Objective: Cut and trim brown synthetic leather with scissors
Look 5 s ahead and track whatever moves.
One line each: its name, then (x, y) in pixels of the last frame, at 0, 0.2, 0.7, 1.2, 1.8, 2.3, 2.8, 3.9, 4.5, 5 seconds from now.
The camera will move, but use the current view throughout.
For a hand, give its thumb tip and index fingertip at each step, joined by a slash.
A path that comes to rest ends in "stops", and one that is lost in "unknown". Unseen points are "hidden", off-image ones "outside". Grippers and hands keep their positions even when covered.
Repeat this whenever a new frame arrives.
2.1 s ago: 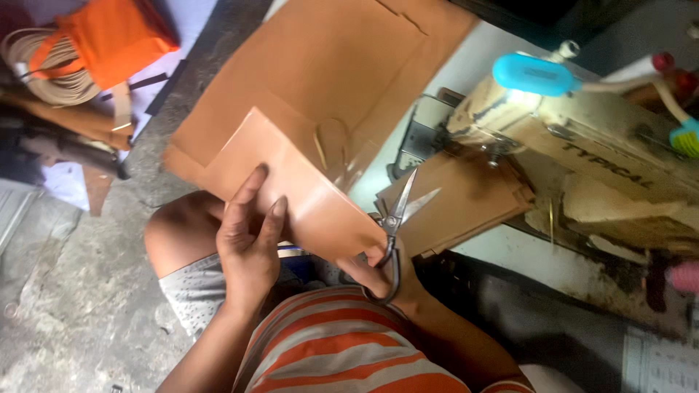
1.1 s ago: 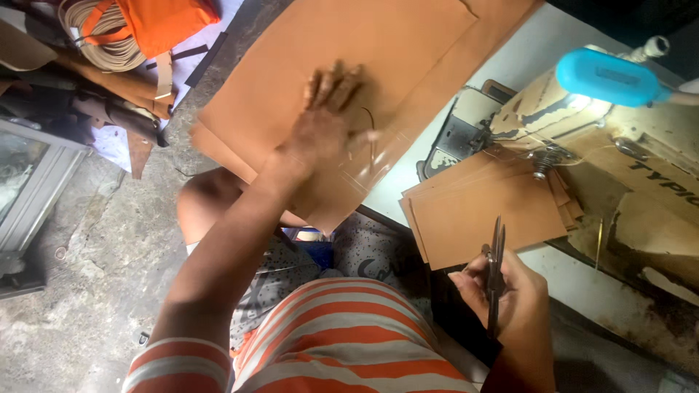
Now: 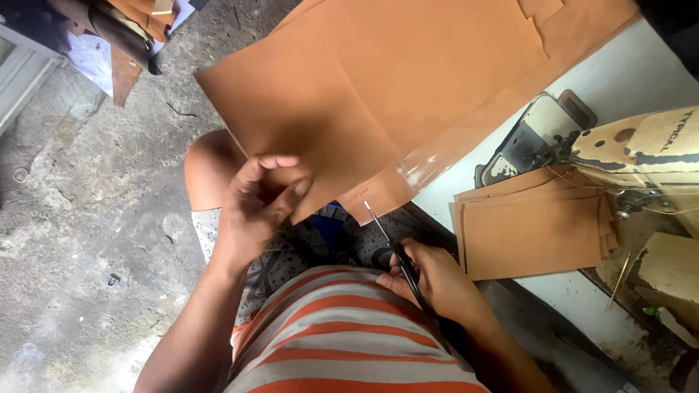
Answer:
black-handled metal scissors: (398, 253) (383, 254) (365, 244) (364, 243) (364, 243) (367, 243) (362, 236) (352, 235) (345, 229) (337, 225)
large brown leather sheet: (377, 93) (344, 116) (310, 129) (307, 133) (305, 131) (300, 131) (295, 130) (283, 134) (276, 137) (272, 134)
left hand: (305, 186)/(296, 166) (290, 214)/(284, 183) (291, 221)/(284, 194) (295, 223)/(289, 197) (294, 224)/(289, 198) (293, 227)/(291, 203) (290, 228)/(289, 203) (290, 234)/(291, 209) (290, 239)/(289, 212) (290, 244)/(282, 205)
right hand: (381, 280)/(403, 270) (368, 278)/(384, 266) (351, 270)/(366, 269) (348, 269)/(366, 268) (350, 267)/(370, 273) (356, 268)/(378, 278) (347, 266)/(368, 269) (335, 258)/(361, 270) (327, 254)/(357, 263) (318, 249)/(344, 254)

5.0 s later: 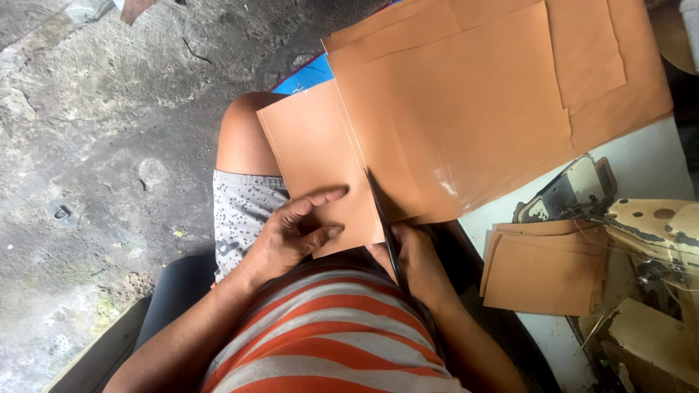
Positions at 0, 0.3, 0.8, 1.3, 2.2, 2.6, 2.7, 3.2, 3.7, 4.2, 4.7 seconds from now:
black-handled metal scissors: (384, 224) (384, 225) (379, 222) (376, 216) (360, 199) (360, 204) (359, 203) (357, 198) (353, 188) (354, 184) (343, 176)
left hand: (339, 231)/(342, 190) (341, 231)/(334, 176) (332, 227)/(329, 179) (327, 216)/(326, 175) (312, 206)/(304, 160) (309, 211)/(301, 163) (309, 213)/(301, 164) (306, 213)/(299, 164) stops
right hand: (360, 243)/(382, 253) (363, 241)/(383, 256) (374, 249)/(378, 245) (373, 247)/(379, 244) (353, 224)/(347, 218) (349, 222)/(352, 217) (355, 219)/(354, 213) (355, 217)/(359, 219) (349, 207)/(356, 207) (353, 210)/(361, 211) (340, 194)/(346, 196)

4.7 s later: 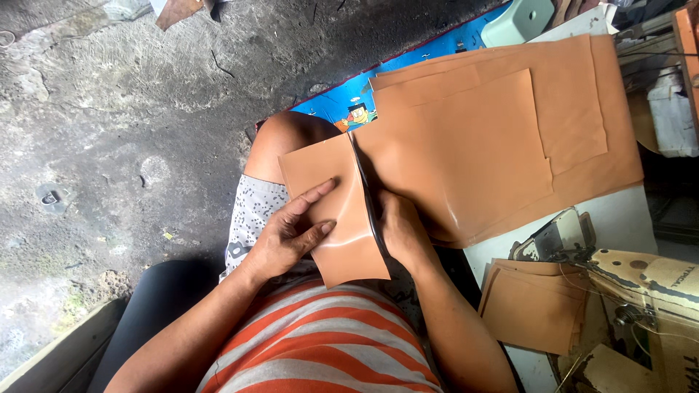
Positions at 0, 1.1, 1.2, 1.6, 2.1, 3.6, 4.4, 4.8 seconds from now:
black-handled metal scissors: (367, 196) (452, 232) (485, 234) (555, 230) (553, 254) (475, 241) (477, 238) (490, 238)
large brown leather sheet: (453, 156) (540, 165) stops
small brown leather rectangle: (333, 210) (395, 214) (424, 230) (456, 242) (516, 216) (523, 168) (517, 179) (516, 192)
left hand: (330, 227)/(331, 181) (383, 234)/(407, 179) (404, 245)/(445, 196) (455, 250)/(494, 258) (514, 294)/(514, 185) (508, 196)/(556, 136) (501, 207)/(552, 149) (499, 225)/(551, 167)
right hand: (363, 213)/(366, 216) (428, 243)/(414, 248) (469, 245)/(436, 248) (504, 232)/(504, 231) (514, 250)/(508, 248) (457, 248)/(454, 268) (459, 245)/(455, 265) (472, 240)/(463, 249)

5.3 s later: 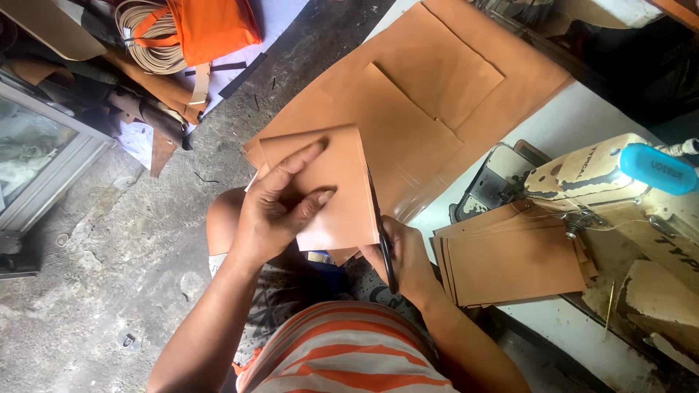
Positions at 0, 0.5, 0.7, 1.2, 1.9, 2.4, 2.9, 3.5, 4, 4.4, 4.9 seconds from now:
black-handled metal scissors: (380, 226) (380, 223) (378, 220) (395, 225) (401, 236) (392, 244) (394, 234) (446, 195) (411, 217) (388, 244) (385, 241)
small brown leather rectangle: (324, 188) (324, 182) (324, 185) (327, 211) (331, 216) (339, 232) (338, 231) (359, 226) (350, 193) (324, 189) (325, 186)
left hand: (336, 196)/(328, 153) (336, 207)/(323, 148) (333, 208)/(318, 149) (337, 232)/(321, 189) (335, 225)/(327, 184) (338, 244)/(331, 195) (337, 247)/(334, 196) (342, 247)/(356, 219) (361, 249)/(326, 166) (340, 209)/(332, 160) (334, 206)/(327, 158)
right hand: (357, 233)/(375, 249) (351, 232)/(369, 245) (353, 231)/(373, 250) (367, 245)/(373, 259) (367, 261)/(370, 266) (379, 252)/(367, 249) (376, 252)/(373, 246) (398, 219)/(405, 214) (363, 245)/(373, 227) (366, 266)/(371, 262) (364, 258)/(379, 267)

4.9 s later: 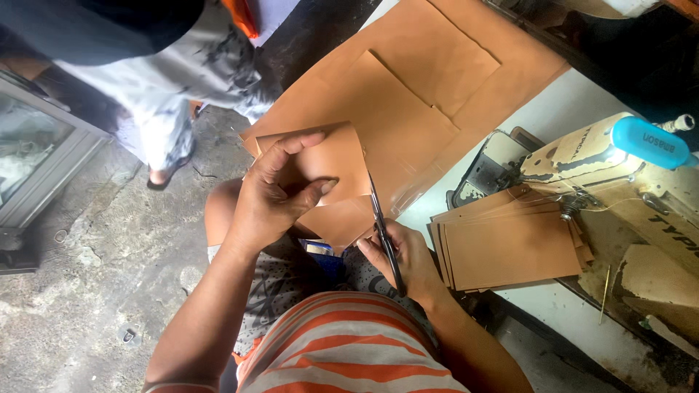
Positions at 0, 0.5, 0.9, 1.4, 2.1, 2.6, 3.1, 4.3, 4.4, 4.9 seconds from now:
black-handled metal scissors: (380, 224) (378, 221) (377, 222) (376, 219) (375, 221) (376, 221) (376, 222) (375, 223) (376, 221) (425, 234)
small brown leather rectangle: (319, 166) (317, 162) (317, 162) (317, 162) (317, 164) (316, 165) (317, 165) (319, 176) (318, 176) (357, 226)
left hand: (329, 187)/(321, 138) (327, 184)/(315, 137) (327, 186)/(316, 142) (324, 184)/(314, 141) (324, 185)/(314, 142) (325, 186)/(315, 144) (324, 187)/(313, 145) (326, 196)/(319, 155) (327, 197)/(318, 156) (352, 252)/(346, 201)
right hand: (360, 240)/(374, 250) (359, 242)/(373, 248) (359, 240)/(373, 248) (357, 240)/(370, 246) (356, 239)/(368, 246) (357, 238)/(370, 248) (356, 235)/(373, 250) (355, 234)/(370, 249) (356, 235)/(371, 250) (383, 248)/(386, 218)

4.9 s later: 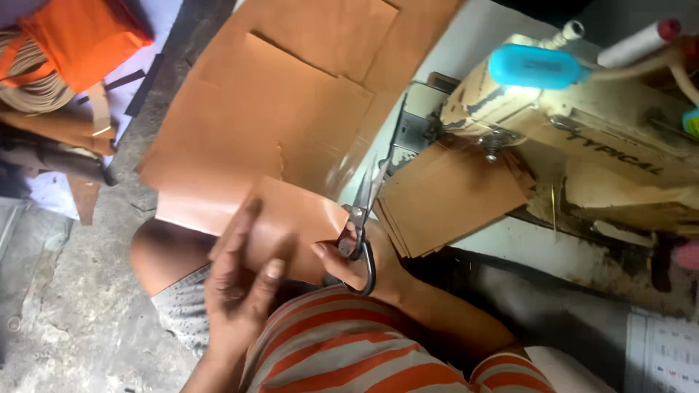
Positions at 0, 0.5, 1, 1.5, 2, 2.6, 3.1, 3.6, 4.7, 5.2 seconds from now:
black-handled metal scissors: (360, 216) (531, 213) (548, 240) (403, 247) (349, 266) (325, 255) (321, 257) (325, 259) (311, 256) (302, 253)
large brown leather sheet: (273, 136) (273, 136) (273, 136) (273, 136) (221, 163) (214, 173) (218, 173) (217, 176) (209, 186) (213, 187)
small brown leather rectangle: (289, 229) (408, 224) (437, 182) stops
left hand: (283, 264)/(260, 212) (345, 241)/(357, 235) (319, 179)/(305, 154) (284, 283)/(278, 278) (258, 255)/(250, 226) (246, 249)/(228, 230) (249, 253)/(232, 232) (248, 254)/(233, 234) (247, 267)/(232, 244) (249, 271)/(235, 249)
right hand: (321, 245)/(318, 211) (477, 235)/(492, 246) (505, 228)/(526, 237) (374, 273)/(382, 268) (342, 300)/(352, 282) (317, 281)/(332, 274) (311, 279)/(333, 277) (316, 280)/(339, 282) (301, 281)/(326, 282) (292, 279)/(320, 280)

